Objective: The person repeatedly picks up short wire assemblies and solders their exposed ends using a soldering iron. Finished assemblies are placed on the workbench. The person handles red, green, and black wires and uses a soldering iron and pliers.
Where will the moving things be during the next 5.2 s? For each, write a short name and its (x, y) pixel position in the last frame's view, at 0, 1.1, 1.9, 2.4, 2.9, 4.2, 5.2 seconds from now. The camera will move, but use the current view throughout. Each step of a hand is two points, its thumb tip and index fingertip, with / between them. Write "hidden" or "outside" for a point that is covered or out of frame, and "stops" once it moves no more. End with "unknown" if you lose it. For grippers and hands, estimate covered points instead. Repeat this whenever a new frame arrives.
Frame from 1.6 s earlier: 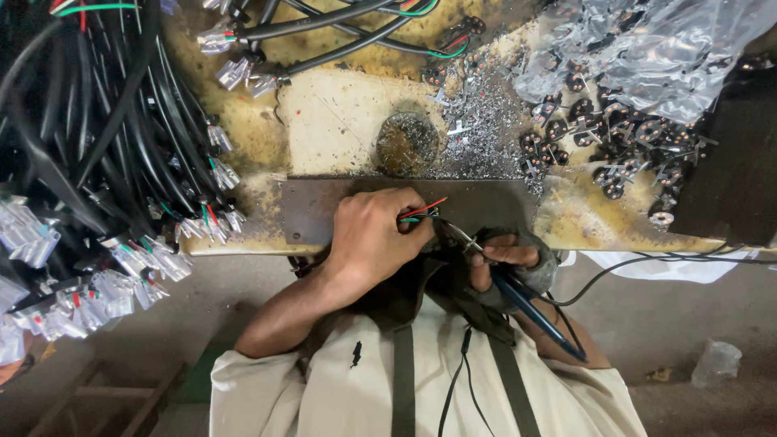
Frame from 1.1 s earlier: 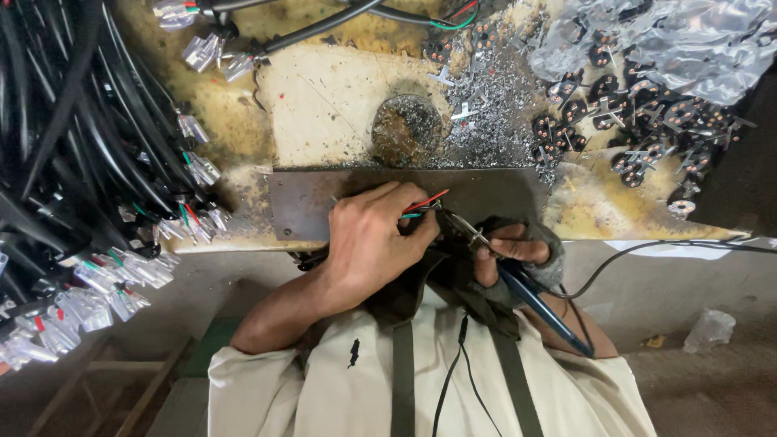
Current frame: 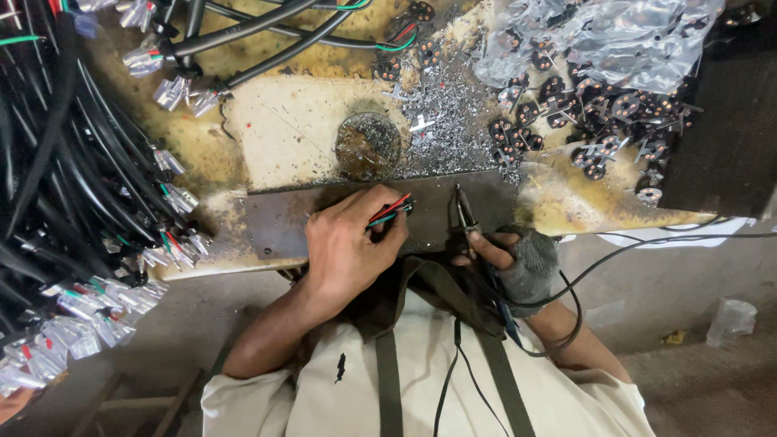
blue-handled soldering iron: (486, 267) (533, 260) (517, 273) (444, 238) (443, 236) (488, 293) (484, 301)
short black cable with red and green wires: (386, 214) (383, 210) (396, 206) (389, 212) (386, 233) (413, 227) (414, 231)
left hand: (399, 212)/(396, 201) (398, 206)/(390, 200) (394, 202)/(393, 196) (393, 207)/(386, 207) (402, 238)/(397, 231) (413, 235)/(403, 226) (409, 236)/(399, 229)
right hand: (473, 255)/(478, 241) (524, 224)/(527, 211) (500, 243)/(521, 230) (408, 218)/(406, 231) (421, 228)/(423, 213) (457, 260)/(473, 263) (450, 283)/(463, 282)

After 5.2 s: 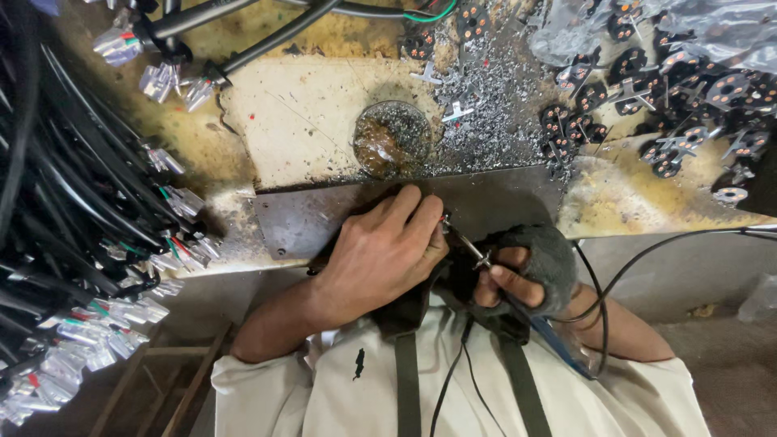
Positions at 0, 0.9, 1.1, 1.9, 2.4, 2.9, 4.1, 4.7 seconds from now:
blue-handled soldering iron: (515, 296) (520, 280) (507, 269) (520, 230) (513, 210) (517, 201) (509, 205) (542, 229)
short black cable with red and green wires: (442, 223) (441, 214) (437, 201) (444, 204) (450, 173) (446, 167) (440, 191) (435, 189)
left hand: (435, 228)/(425, 221) (435, 221)/(423, 216) (432, 219)/(425, 206) (442, 206)/(430, 200) (447, 192)/(436, 182) (447, 198)/(432, 188) (442, 194)/(427, 187) (438, 189)/(423, 191)
right hand: (478, 272)/(493, 276) (485, 254)/(504, 247) (474, 245)/(502, 235) (493, 193)/(503, 185) (483, 191)/(514, 178) (469, 160)/(513, 155) (516, 188)/(504, 167) (516, 172)/(498, 168)

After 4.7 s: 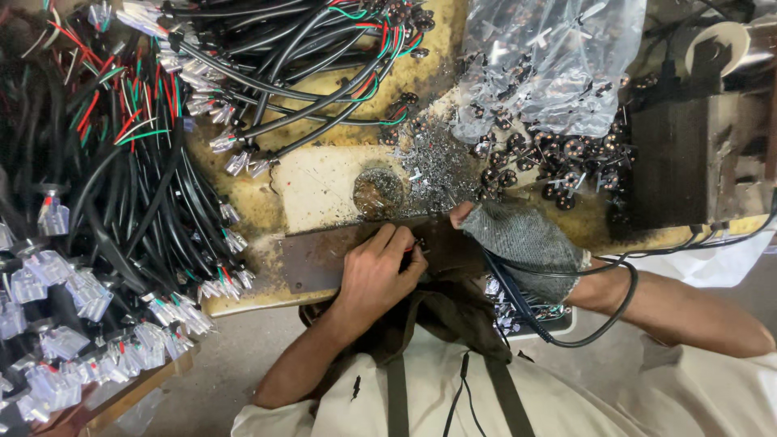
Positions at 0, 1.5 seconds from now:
blue-handled soldering iron: (497, 267) (496, 219)
right hand: (467, 225)/(457, 228) (464, 218)/(481, 169)

